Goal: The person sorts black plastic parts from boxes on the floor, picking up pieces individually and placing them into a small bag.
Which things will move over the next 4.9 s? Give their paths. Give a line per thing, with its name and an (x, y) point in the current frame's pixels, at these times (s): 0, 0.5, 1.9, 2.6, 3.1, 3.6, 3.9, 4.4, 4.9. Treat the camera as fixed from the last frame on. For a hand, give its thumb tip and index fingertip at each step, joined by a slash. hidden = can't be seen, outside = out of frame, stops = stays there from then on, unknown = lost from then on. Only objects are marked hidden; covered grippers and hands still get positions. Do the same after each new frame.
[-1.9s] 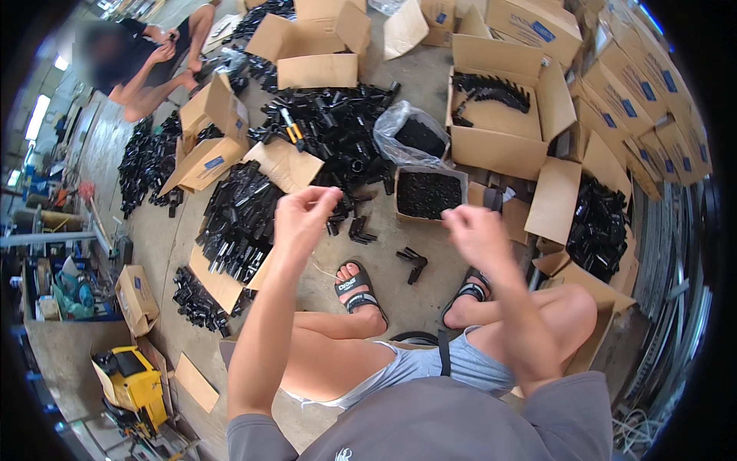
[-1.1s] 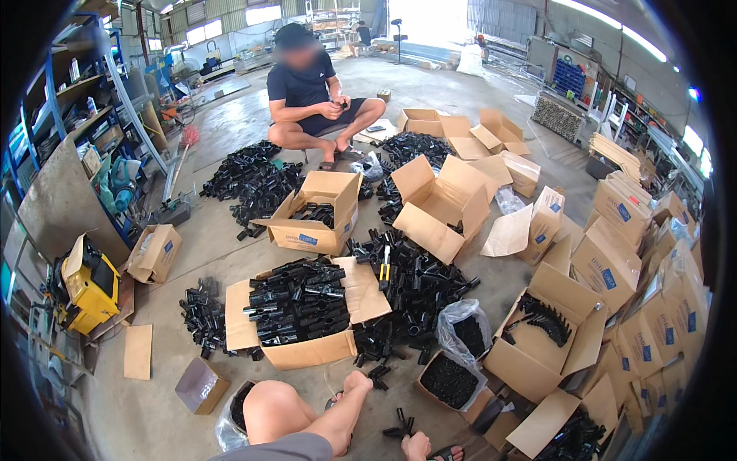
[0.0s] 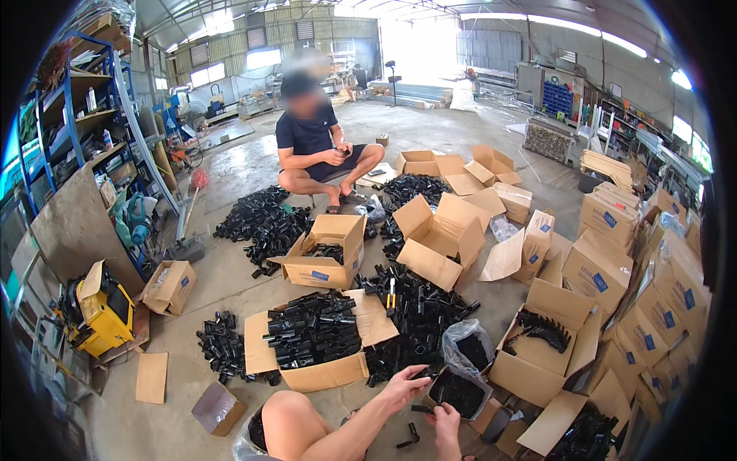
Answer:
black metal pipe joint half: (425, 373) (430, 387) (429, 353) (428, 351) (424, 330) (416, 313) (413, 312) (398, 308) (402, 315)
black metal pipe joint half: (424, 409) (439, 399) (447, 369) (438, 365) (433, 345) (426, 329) (426, 329) (407, 315) (416, 321)
left hand: (430, 379)/(431, 368) (427, 392)/(434, 385) (433, 362)/(436, 348) (419, 366)/(424, 339) (414, 342)/(414, 326) (407, 327)/(403, 314) (404, 324)/(401, 312) (381, 308)/(385, 305) (388, 310)/(390, 302)
right hand: (439, 409)/(441, 404) (443, 394)/(437, 389) (455, 372)/(462, 361) (438, 375)/(442, 362) (486, 353)/(488, 352) (486, 355)/(485, 357) (486, 356)/(484, 358) (483, 355)/(487, 351) (448, 349)/(451, 341)

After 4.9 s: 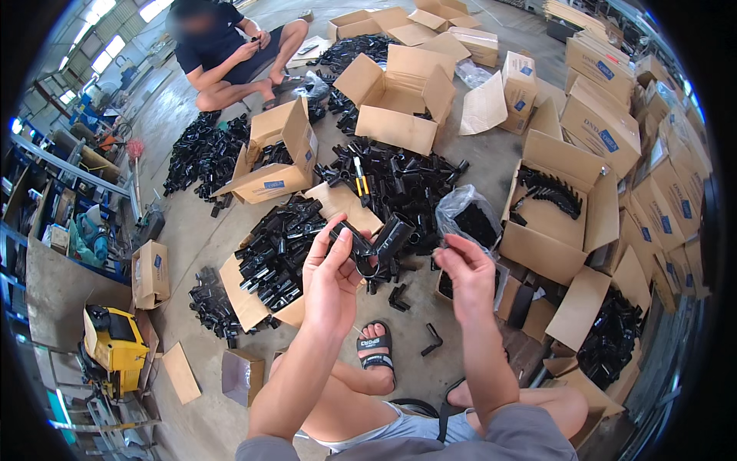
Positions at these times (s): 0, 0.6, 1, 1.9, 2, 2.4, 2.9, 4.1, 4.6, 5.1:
black metal pipe joint half: (362, 245) (372, 261) (382, 274) (390, 276) (394, 280) (415, 284) (413, 308) (416, 292) (413, 290) (409, 286)
black metal pipe joint half: (389, 241) (404, 257) (421, 272) (430, 278) (431, 280) (438, 274) (422, 276) (412, 262) stops
small black bolt: (443, 243) (409, 277) (421, 286) (424, 293) (425, 294) hidden hidden hidden hidden hidden
left hand: (343, 233)/(344, 216) (356, 249)/(357, 229) (375, 271)/(366, 241) (401, 283)/(376, 242) (407, 289)/(386, 248) (424, 306)/(414, 273) (408, 280)/(418, 274) (403, 274)/(406, 266) (405, 273)/(401, 257) (404, 273)/(400, 256)
right hand: (446, 253)/(447, 239) (417, 278)/(419, 266) (435, 281)/(430, 274) (439, 284)/(431, 280) (438, 284)/(430, 281) (439, 285)/(431, 283) (426, 284)/(429, 268) (470, 278)/(469, 277) (420, 278)/(426, 269) (418, 275)/(424, 266)

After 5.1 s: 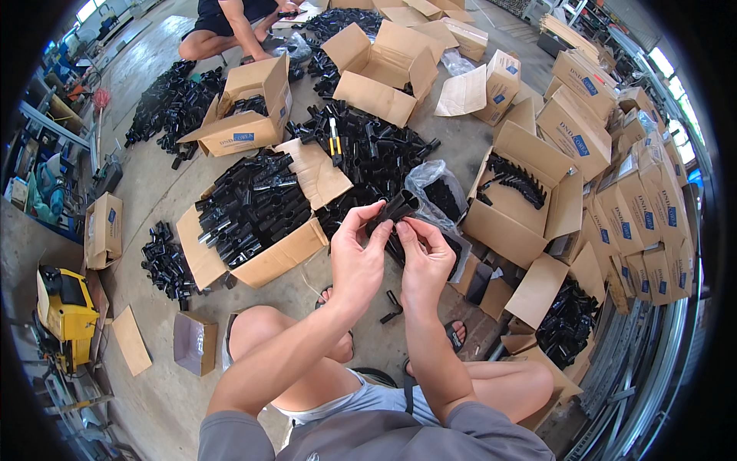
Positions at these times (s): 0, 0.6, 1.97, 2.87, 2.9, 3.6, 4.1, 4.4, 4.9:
black metal pipe joint half: (391, 236) (392, 237) (396, 238) (390, 236) (389, 235) (413, 246) (413, 251) stops
black metal pipe joint half: (395, 210) (397, 211) (402, 216) (406, 223) (405, 223) (433, 233) (433, 237) (439, 245) (441, 244)
left hand: (387, 222)/(384, 205) (391, 224)/(387, 207) (394, 231)/(391, 210) (398, 238)/(397, 215) (399, 240)/(399, 217) (420, 251)/(412, 223) (423, 256)/(413, 229) (426, 262)/(416, 234) (427, 266)/(419, 235)
right hand: (400, 226)/(406, 218) (403, 228)/(405, 223) (408, 235)/(414, 226) (396, 254)/(396, 236) (397, 256)/(396, 238) (416, 277)/(417, 259) (424, 277)/(420, 263) (413, 290)/(417, 267) (420, 288)/(424, 268)

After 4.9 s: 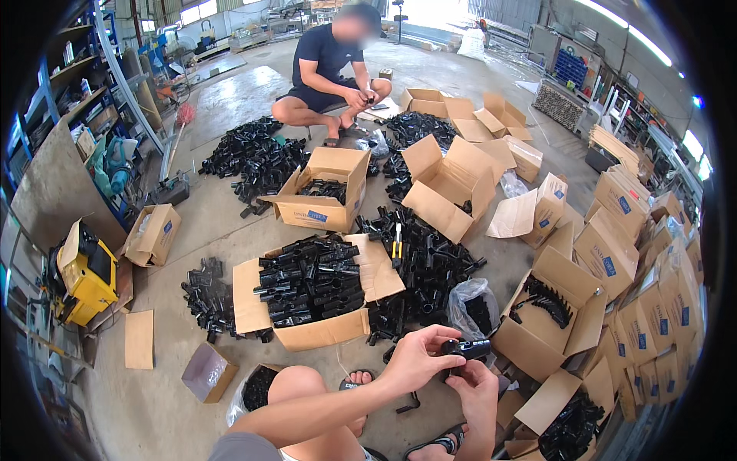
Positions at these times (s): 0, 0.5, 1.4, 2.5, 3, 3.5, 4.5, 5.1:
black metal pipe joint half: (454, 352) (448, 357) (449, 351) (442, 329) (442, 322) (398, 282) (427, 297) (434, 301)
black metal pipe joint half: (473, 348) (467, 356) (461, 370) (457, 344) (459, 336) (426, 282) (459, 306) (467, 310)
small black bolt: hidden hidden hidden hidden hidden (446, 299) (449, 325) (453, 330)
left hand: (460, 362)/(458, 338) (459, 368)/(459, 338) (453, 363)/(458, 348) (446, 339)/(445, 318) (449, 330)/(445, 309) (401, 275)/(404, 270) (434, 304)/(426, 277) (444, 311)/(435, 279)
right hand: (448, 381)/(455, 365) (441, 384)/(448, 370) (461, 378)/(466, 361) (468, 313)/(476, 304) (479, 310)/(483, 307) (452, 308)/(457, 300) (460, 320)/(465, 313) (466, 326)/(465, 317)

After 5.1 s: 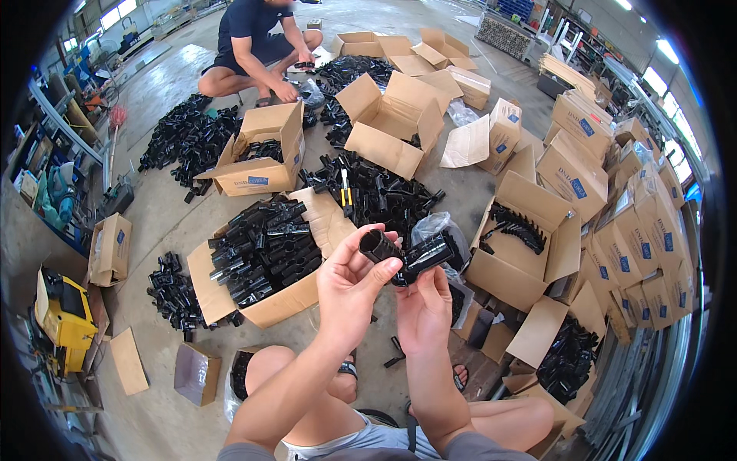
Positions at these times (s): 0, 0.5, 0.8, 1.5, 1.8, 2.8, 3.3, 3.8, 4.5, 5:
black metal pipe joint half: (383, 251) (418, 291) (412, 302) (422, 300) (426, 291) (409, 278) (406, 279) (401, 275) (408, 279) (408, 284)
black metal pipe joint half: (426, 255) (422, 270) (417, 272) (427, 268) (418, 261) (398, 247) (402, 249) (401, 252) (408, 255) (410, 259)
small black nut: hidden hidden hidden hidden hidden (423, 260) (408, 265) (409, 263) (413, 267) (418, 268)
left hand: (397, 262)/(380, 225) (412, 275)/(404, 255) (404, 275)/(409, 270) (412, 268)/(419, 269) (406, 264)/(410, 265) (397, 262)/(384, 251) (400, 269)/(385, 254) (402, 269)/(386, 256) (407, 273)/(393, 259) (410, 275)/(397, 259)
right hand: (430, 272)/(426, 261) (425, 280)/(417, 276) (415, 281)/(411, 275) (428, 305)/(435, 304) (429, 304)/(433, 302) (426, 268)/(431, 256) (410, 267)/(413, 260) (413, 265)/(415, 263) (417, 272)/(419, 264) (419, 272)/(424, 264)

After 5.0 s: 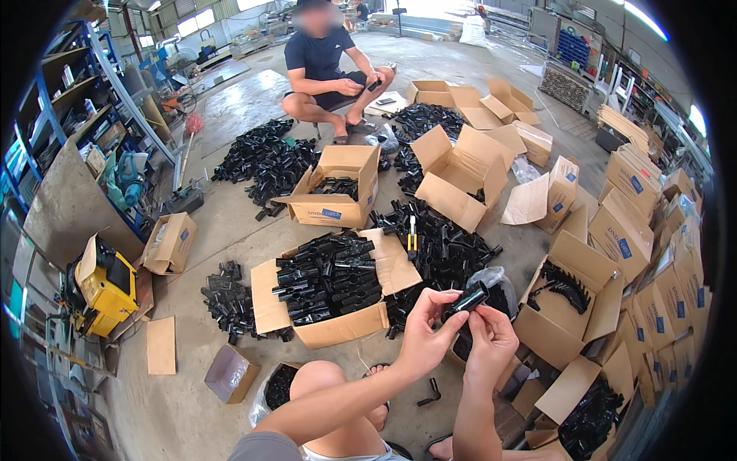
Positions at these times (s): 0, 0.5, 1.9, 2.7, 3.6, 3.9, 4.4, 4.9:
black metal pipe joint half: (462, 323) (465, 320) (467, 320) (473, 323) (473, 324) (475, 324) (478, 321) (470, 320)
small black nut: (472, 310) (474, 312) (473, 312) (479, 313) (483, 316) (483, 317) (487, 314) (481, 312)

